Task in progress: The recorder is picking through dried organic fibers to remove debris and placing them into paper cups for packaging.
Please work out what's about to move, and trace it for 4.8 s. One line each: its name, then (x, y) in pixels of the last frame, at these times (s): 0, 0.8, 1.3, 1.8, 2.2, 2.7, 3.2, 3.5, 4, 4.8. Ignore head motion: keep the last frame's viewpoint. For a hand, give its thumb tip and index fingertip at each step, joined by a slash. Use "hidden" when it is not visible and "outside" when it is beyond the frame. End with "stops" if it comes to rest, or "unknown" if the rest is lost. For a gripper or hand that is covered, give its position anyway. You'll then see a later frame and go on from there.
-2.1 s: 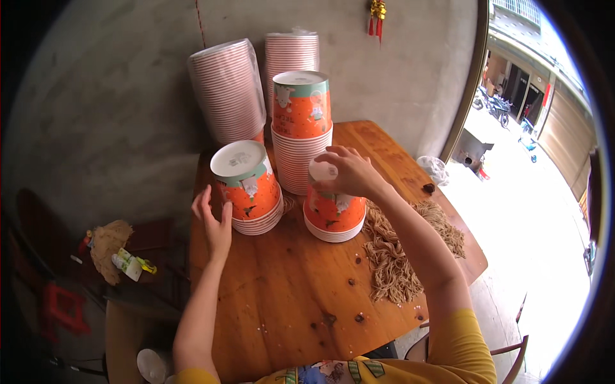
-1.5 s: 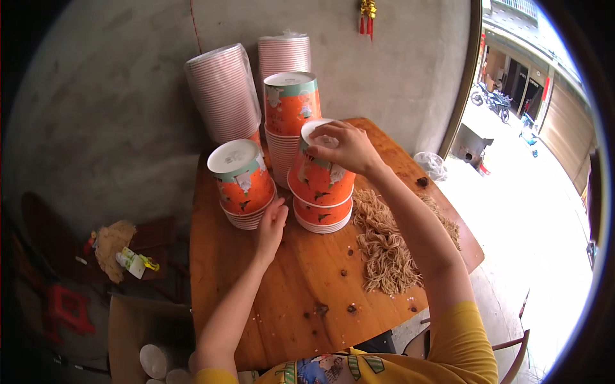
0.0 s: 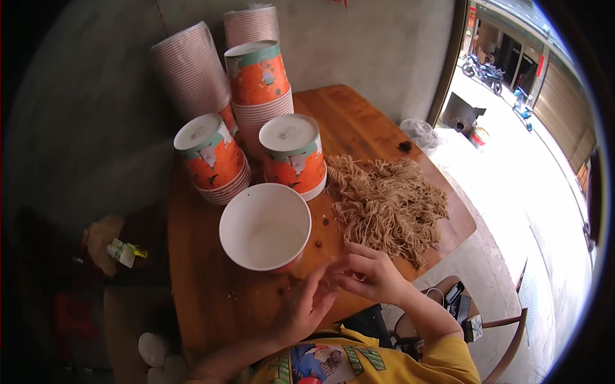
strand of tan twine: hidden (322, 274) (305, 298) (363, 289) (362, 286) (357, 276) (358, 276) (357, 275) (294, 247) (305, 233)
left hand: (334, 296)/(330, 265) (300, 297)/(309, 296) (287, 301)/(275, 299) (283, 296)/(278, 291) (271, 270)/(274, 256) (275, 262)/(282, 245) (277, 263)/(285, 245) (285, 258)/(292, 249) (286, 231)/(286, 231) (305, 241)/(307, 241)
right hand: (339, 277)/(340, 271) (347, 257)/(349, 254) (311, 286)/(307, 275) (295, 293)/(294, 295) (297, 276)/(299, 276) (295, 260)/(300, 259) (292, 258)/(297, 257) (296, 261)/(301, 258) (308, 265)/(311, 260) (317, 222)/(305, 229)

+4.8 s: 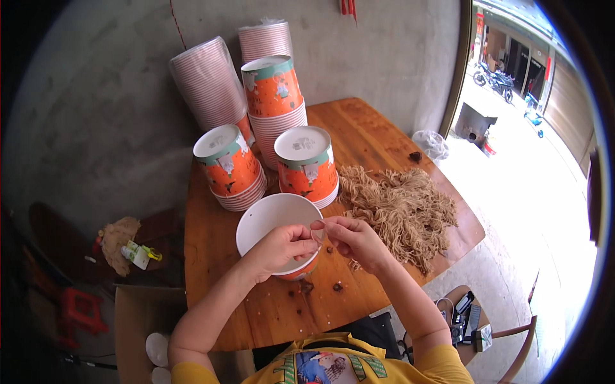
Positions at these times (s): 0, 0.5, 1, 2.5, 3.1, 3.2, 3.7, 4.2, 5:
strand of tan twine: (316, 237) (320, 242) (319, 240) (309, 249) (316, 242) (316, 241) (316, 242) (315, 244) (316, 247)
left hand: (315, 244)/(317, 245) (314, 237)/(317, 239) (311, 246)/(312, 235) (304, 247)/(303, 242) (310, 242)/(304, 228) (310, 242)/(304, 227) (311, 241)/(305, 227) (313, 245)/(310, 226) (301, 241)/(302, 239)
right hand: (327, 226)/(316, 233) (317, 247)/(323, 248) (325, 240)/(325, 235) (315, 254)/(319, 251) (318, 242)/(321, 243) (319, 241)/(322, 242) (320, 246)/(322, 241) (319, 246)/(322, 241) (324, 250)/(328, 245)

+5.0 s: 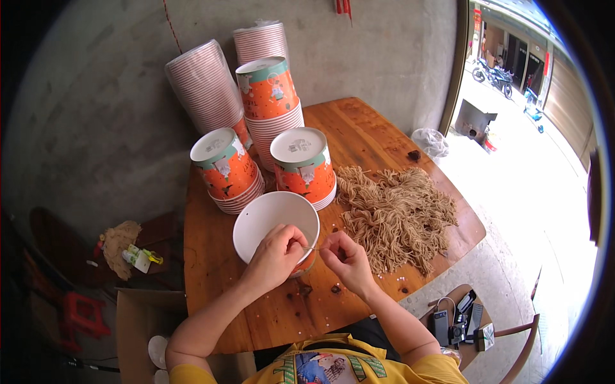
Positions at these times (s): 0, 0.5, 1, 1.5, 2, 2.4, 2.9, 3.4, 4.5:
orange paper cup with white interior: (276, 231) (277, 231) (291, 238) (280, 241) (280, 242) (275, 239) (256, 247) (268, 245) (263, 243)
strand of tan twine: (313, 250) (311, 254) (303, 260) (271, 253) (271, 257) (269, 237) (299, 219) (310, 229) (283, 220)
left hand: (298, 243)/(299, 242) (300, 244)/(298, 236) (283, 278)/(282, 273) (273, 259)/(269, 259) (265, 273)/(259, 273) (239, 265)/(242, 263) (219, 242)/(220, 238) (232, 240)/(241, 234) (266, 264)/(274, 238)
right hand: (321, 252)/(325, 248) (317, 258)/(321, 252) (309, 249)/(310, 243) (278, 251)/(284, 246) (276, 241)/(288, 237) (296, 217)/(291, 220) (385, 198)/(378, 200) (319, 236)/(313, 244) (290, 263)/(300, 261)

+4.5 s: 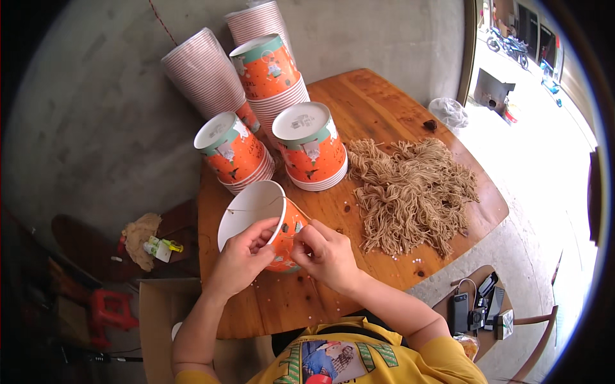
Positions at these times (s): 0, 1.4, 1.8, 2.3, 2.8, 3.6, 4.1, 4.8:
orange paper cup with white interior: (264, 227) (274, 226) (297, 214) stops
strand of tan twine: (286, 201) (315, 205) (312, 218) (322, 217) (326, 208) (281, 210) (282, 207) (330, 222)
left hand: (272, 248)/(280, 220) (304, 239)/(302, 237) (304, 211)/(307, 215) (321, 217)/(323, 215) (328, 221)/(335, 224) (328, 216)/(333, 215) (329, 224)/(324, 213) (329, 229)/(328, 218)
right hand: (296, 245)/(306, 243) (317, 244)/(323, 239) (330, 230)/(328, 222) (330, 219)/(328, 213) (329, 203)/(328, 195) (331, 235)/(338, 231) (341, 223)/(343, 213) (337, 226)/(341, 219)

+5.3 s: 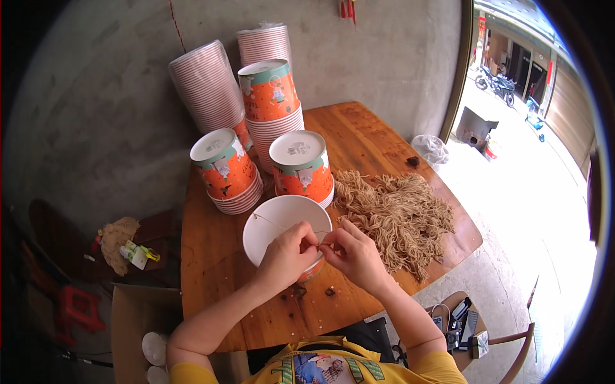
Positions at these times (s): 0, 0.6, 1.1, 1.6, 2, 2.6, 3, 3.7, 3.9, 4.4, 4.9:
strand of tan twine: (319, 244) (323, 245) (322, 234) (320, 235) (323, 244) (322, 245) (325, 246) (322, 241) (323, 241) (322, 243) (309, 225)
left hand: (314, 248)/(310, 243) (320, 250)/(316, 235) (323, 248)/(316, 227) (323, 247)/(315, 228) (322, 250)/(318, 229) (321, 250)/(316, 229) (322, 251)/(320, 230) (316, 250)/(318, 233) (318, 250)/(318, 232) (316, 248)/(319, 233) (307, 254)/(305, 244)
right hand: (324, 249)/(329, 244) (326, 250)/(332, 247) (335, 251)/(336, 242) (336, 254)/(330, 245) (327, 243)/(329, 242) (329, 247)/(330, 243) (331, 240)/(328, 244) (338, 238)/(333, 242) (340, 237)/(335, 242) (328, 254)/(333, 245) (345, 251)/(345, 244)

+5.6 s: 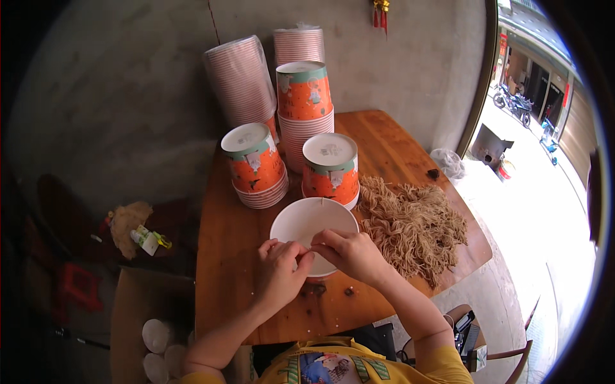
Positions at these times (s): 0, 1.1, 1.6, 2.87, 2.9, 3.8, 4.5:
orange paper cup with white interior: (314, 236) (250, 143) (252, 133) (254, 150) stops
orange paper cup with white interior: (331, 169) (331, 169) (331, 169) (335, 142) (338, 138) (300, 231) (308, 227)
left hand: (312, 257)/(307, 257) (197, 120)/(213, 110) (227, 110)/(219, 102) (297, 188)/(303, 181) (298, 187)/(302, 181) (318, 256)/(314, 249) (332, 285)/(337, 270)
right hand: (320, 249)/(322, 243) (275, 131)/(277, 121) (297, 143)/(307, 121) (343, 134)/(350, 122) (349, 132)/(356, 120) (368, 244)/(373, 240) (354, 274)/(358, 268)

